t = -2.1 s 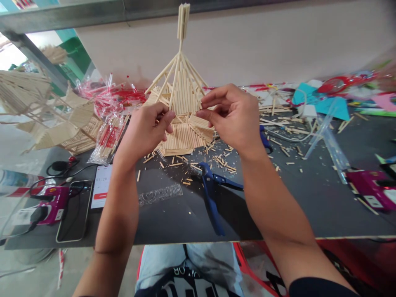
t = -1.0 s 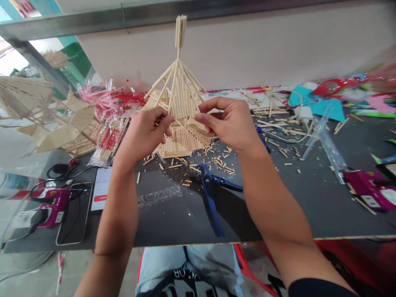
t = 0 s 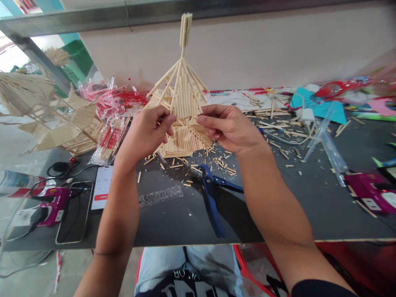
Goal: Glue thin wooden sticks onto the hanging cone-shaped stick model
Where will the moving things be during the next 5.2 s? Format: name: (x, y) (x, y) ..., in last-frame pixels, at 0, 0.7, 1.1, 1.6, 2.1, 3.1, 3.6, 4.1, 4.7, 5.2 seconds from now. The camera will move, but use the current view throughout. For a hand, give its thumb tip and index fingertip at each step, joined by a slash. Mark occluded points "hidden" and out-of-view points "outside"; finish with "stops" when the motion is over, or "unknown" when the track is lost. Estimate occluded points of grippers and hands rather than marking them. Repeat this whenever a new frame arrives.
right hand: (195, 120)/(201, 116) (199, 110)/(203, 117) (200, 110)/(202, 117) (198, 111)/(203, 119) (199, 112)/(203, 120) (203, 106)/(203, 118) (199, 118)/(200, 117) (193, 118)/(202, 120) (194, 117)/(201, 117) (197, 113)/(199, 116)

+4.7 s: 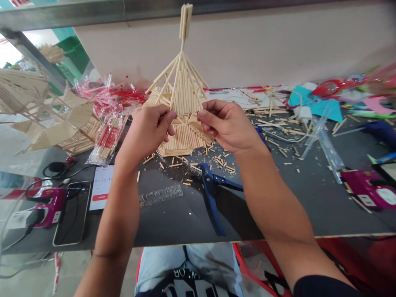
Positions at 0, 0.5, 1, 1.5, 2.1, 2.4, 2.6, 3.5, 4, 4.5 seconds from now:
right hand: (194, 115)/(201, 115) (197, 111)/(199, 114) (200, 109)/(197, 114) (204, 111)/(196, 111) (203, 111)/(196, 111) (203, 111)/(197, 112) (203, 110)/(197, 112) (196, 114)/(198, 115) (197, 112)/(198, 113) (199, 122)/(207, 113)

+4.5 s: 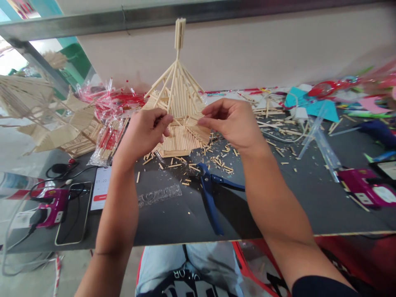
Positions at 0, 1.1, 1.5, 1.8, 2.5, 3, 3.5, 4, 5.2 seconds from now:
blue hot glue gun with orange trigger: (253, 136) (253, 136) (253, 136) (253, 136) (247, 119) (239, 97) (227, 114) stops
left hand: (170, 120)/(168, 133) (150, 118)/(150, 124) (152, 119)/(150, 126) (152, 119)/(151, 126) (156, 115)/(156, 120) (167, 106)/(164, 117) (166, 109)/(164, 121) (166, 110)/(163, 123) (164, 111)/(163, 125)
right hand: (196, 123)/(203, 115) (241, 110)/(255, 100) (254, 107)/(259, 98) (246, 122)/(249, 119) unknown

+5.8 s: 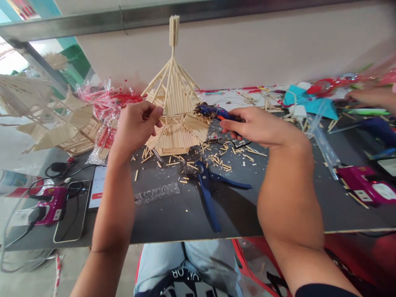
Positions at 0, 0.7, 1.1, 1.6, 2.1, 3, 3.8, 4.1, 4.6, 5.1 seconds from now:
blue hot glue gun with orange trigger: (218, 114) (217, 112) (217, 111) (217, 111) (217, 111) hidden (257, 71) (253, 71) (261, 73) (252, 139)
left hand: (160, 112)/(160, 121) (160, 114)/(161, 121) (160, 114)/(161, 121) (161, 110)/(160, 123) (162, 110)/(160, 123) (162, 111)/(160, 122) (162, 111)/(160, 122) (162, 111)/(160, 122) (161, 112)/(159, 122) (191, 118)/(176, 86)

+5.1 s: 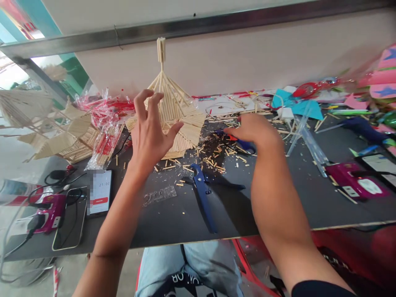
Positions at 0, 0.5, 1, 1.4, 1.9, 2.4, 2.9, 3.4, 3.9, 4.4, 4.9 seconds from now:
wooden stick pavilion model with cone roof: (166, 116) (167, 115) (167, 115) (167, 114) (167, 115) (167, 116) (167, 117) (170, 111) (172, 108) (175, 108) (178, 108)
left hand: (183, 124)/(167, 96) (177, 122)/(167, 96) (178, 122)/(168, 96) (178, 122)/(168, 98) (167, 120)/(161, 97) (132, 119)/(133, 124) (142, 124)/(143, 129) (140, 116)/(144, 118) (149, 110)/(147, 117) (152, 101)/(157, 108) (158, 105)/(157, 108)
right hand: (221, 125)/(228, 123) (181, 120)/(185, 120) (177, 115)/(185, 120) (178, 117)/(186, 120) (185, 121)/(188, 121) (196, 121)/(200, 127) (195, 123)/(200, 120) (203, 117)/(206, 112) (186, 138)/(187, 128) (192, 134)/(179, 118) (188, 131)/(183, 112)

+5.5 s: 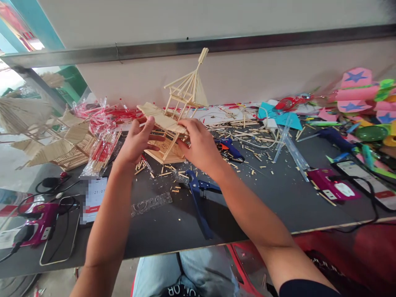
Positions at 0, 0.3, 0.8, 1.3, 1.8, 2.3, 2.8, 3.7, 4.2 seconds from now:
wooden stick pavilion model with cone roof: (171, 118) (170, 119) (166, 121) (164, 126) stops
left hand: (156, 116)/(152, 121) (150, 121)/(148, 124) (146, 129)/(149, 125) (142, 141)/(143, 141) (139, 161)/(136, 155) (96, 132)/(96, 133) unknown
right hand: (182, 139)/(174, 125) (172, 149)/(164, 130) (171, 147)/(164, 135) (164, 158)/(163, 154) (170, 156)/(169, 154) (194, 133)/(193, 130) (202, 124)/(200, 117) (189, 141)/(190, 145) unknown

